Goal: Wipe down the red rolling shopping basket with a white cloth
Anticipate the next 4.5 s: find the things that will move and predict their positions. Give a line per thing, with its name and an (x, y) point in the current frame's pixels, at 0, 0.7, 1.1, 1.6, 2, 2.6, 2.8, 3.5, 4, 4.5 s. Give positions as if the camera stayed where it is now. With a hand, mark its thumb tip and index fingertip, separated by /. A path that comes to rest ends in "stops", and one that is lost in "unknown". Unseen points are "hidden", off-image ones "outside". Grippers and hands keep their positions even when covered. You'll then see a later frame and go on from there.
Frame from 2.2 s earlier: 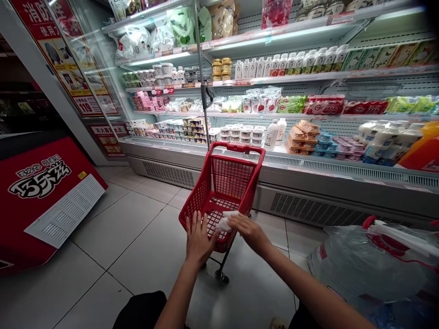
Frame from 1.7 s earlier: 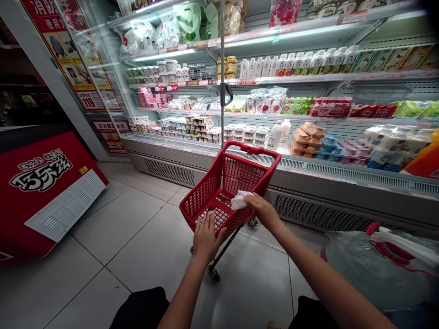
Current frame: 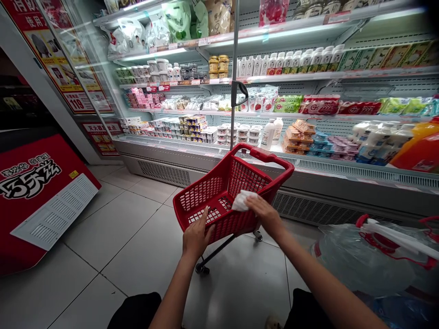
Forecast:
white cloth: (242, 200) (260, 190) (260, 191) (248, 197) (234, 207) (223, 216) (237, 207) (241, 201) (248, 196) (222, 218)
right hand: (258, 208)/(246, 200) (276, 199)/(262, 191) (277, 200)/(263, 192) (264, 204)/(251, 198) (249, 213)/(238, 206) (240, 220)/(227, 214) (250, 215)/(238, 207) (253, 211)/(242, 203) (260, 205)/(248, 197) (236, 225)/(223, 218)

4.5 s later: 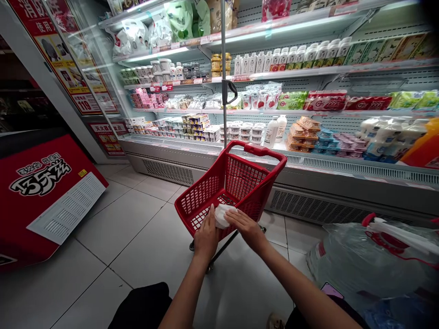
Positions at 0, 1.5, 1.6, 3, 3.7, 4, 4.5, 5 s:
red rolling shopping basket: (228, 192) (216, 194) (214, 194) (218, 189) (220, 188) stops
white cloth: (224, 216) (225, 213) (232, 195) (228, 224) (236, 225) (252, 215) (252, 215) (254, 209)
left hand: (216, 226)/(212, 206) (219, 229)/(216, 213) (223, 230)/(218, 212) (217, 231)/(220, 213) (223, 230)/(226, 213) (229, 232)/(230, 215) (227, 231)/(234, 215) (231, 222)/(234, 205)
right hand: (237, 223)/(225, 215) (244, 221)/(230, 212) (248, 212)/(234, 200) (241, 238)/(227, 227) (250, 235)/(237, 225) (268, 231)/(254, 216) (268, 229)/(255, 217) (269, 227)/(256, 211)

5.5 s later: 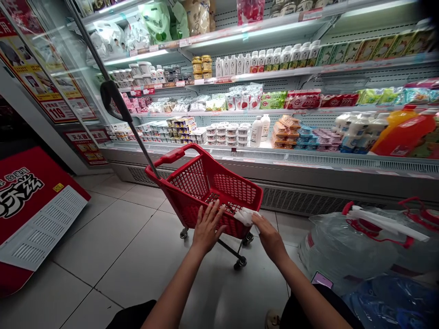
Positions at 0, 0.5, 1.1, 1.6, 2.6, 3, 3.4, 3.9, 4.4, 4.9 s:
white cloth: (245, 217) (231, 206) (253, 204) (221, 201) (230, 201) (247, 202) (222, 201) (223, 199) stops
left hand: (226, 225)/(225, 206) (223, 217)/(221, 201) (217, 211)/(218, 196) (215, 214)/(217, 199) (210, 213)/(212, 196) (210, 213)/(212, 196) (214, 213)/(214, 195) (214, 212)/(213, 194) (210, 212)/(214, 192) (210, 212)/(213, 194)
right hand: (264, 231)/(248, 216) (245, 220)/(232, 206) (267, 218)/(255, 202) (230, 215)/(219, 202) (241, 216)/(228, 202) (257, 218)/(245, 202) (233, 214)/(221, 201) (237, 213)/(224, 200) (233, 210)/(222, 197) (237, 210)/(225, 198)

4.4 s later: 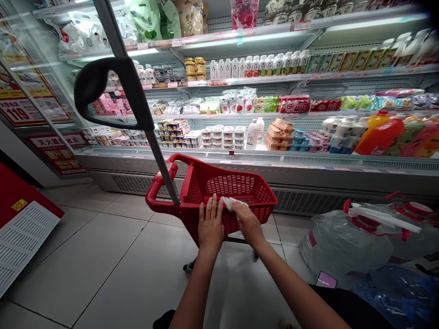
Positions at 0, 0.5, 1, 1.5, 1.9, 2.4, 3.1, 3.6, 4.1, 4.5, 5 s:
white cloth: (231, 203) (233, 203) (250, 212) (248, 212) (225, 212) (265, 214) (248, 225) (227, 216) (249, 230) (250, 246) (244, 248)
left hand: (220, 221)/(222, 199) (220, 221)/(222, 201) (220, 230)/(220, 211) (219, 229)/(220, 210) (221, 226)/(220, 209) (223, 223)/(214, 205) (233, 232)/(229, 211) (232, 234)/(224, 209) (231, 237)/(230, 212) (220, 235)/(218, 211) (232, 242)/(230, 218)
right hand: (244, 217)/(231, 203) (248, 217)/(235, 205) (264, 227)/(248, 212) (263, 226)/(248, 211) (237, 228)/(223, 217) (283, 228)/(269, 215) (264, 240)/(248, 228) (234, 229)/(223, 219) (264, 244)/(250, 233) (265, 252)/(252, 247) (259, 260)/(244, 251)

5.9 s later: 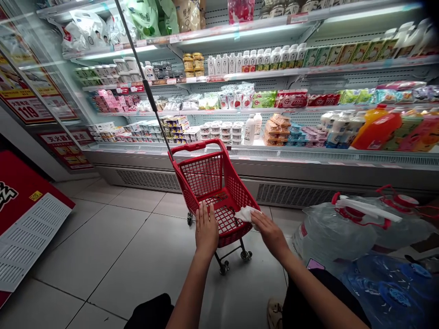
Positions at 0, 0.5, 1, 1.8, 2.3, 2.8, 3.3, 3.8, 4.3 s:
red rolling shopping basket: (215, 191) (214, 190) (213, 190) (213, 190) (207, 197) (204, 201) (200, 206) (203, 205) (209, 200)
white cloth: (245, 214) (247, 212) (245, 213) (244, 208) (231, 231) (225, 207) (220, 241) (224, 220) (205, 229)
left hand: (215, 221)/(213, 204) (231, 226)/(227, 208) (232, 234)/(228, 211) (234, 237)/(234, 225) (226, 233)/(217, 217) (223, 240)/(218, 220) (208, 246)/(203, 224) (203, 245)/(210, 224) (209, 240)/(200, 216)
right hand: (259, 226)/(246, 216) (263, 223)/(250, 215) (261, 222)/(247, 216) (259, 211)/(248, 206) (247, 238)/(235, 234) (235, 209)/(225, 206) (223, 254)/(214, 253) (230, 221)/(223, 220) (216, 238)/(203, 234)

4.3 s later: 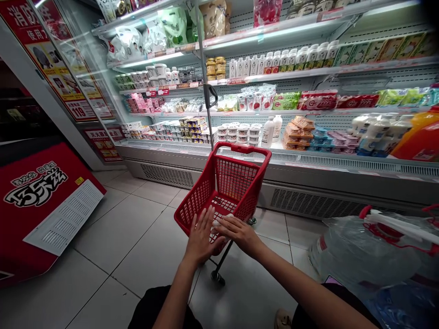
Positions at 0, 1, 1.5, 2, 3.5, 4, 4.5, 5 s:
red rolling shopping basket: (222, 196) (235, 193) stops
white cloth: (217, 224) (238, 204) (250, 195) (262, 187) (258, 189) (255, 190) (228, 212) (225, 215)
left hand: (220, 235)/(213, 211) (224, 224)/(219, 206) (221, 224)/(216, 206) (218, 223)/(215, 205) (221, 226)/(217, 208) stops
right hand: (226, 234)/(215, 228) (249, 211)/(239, 205) (268, 205)/(254, 199) (279, 196)/(264, 190) (270, 203)/(257, 193) (268, 202)/(255, 193) (243, 222)/(230, 216) (240, 225)/(227, 218)

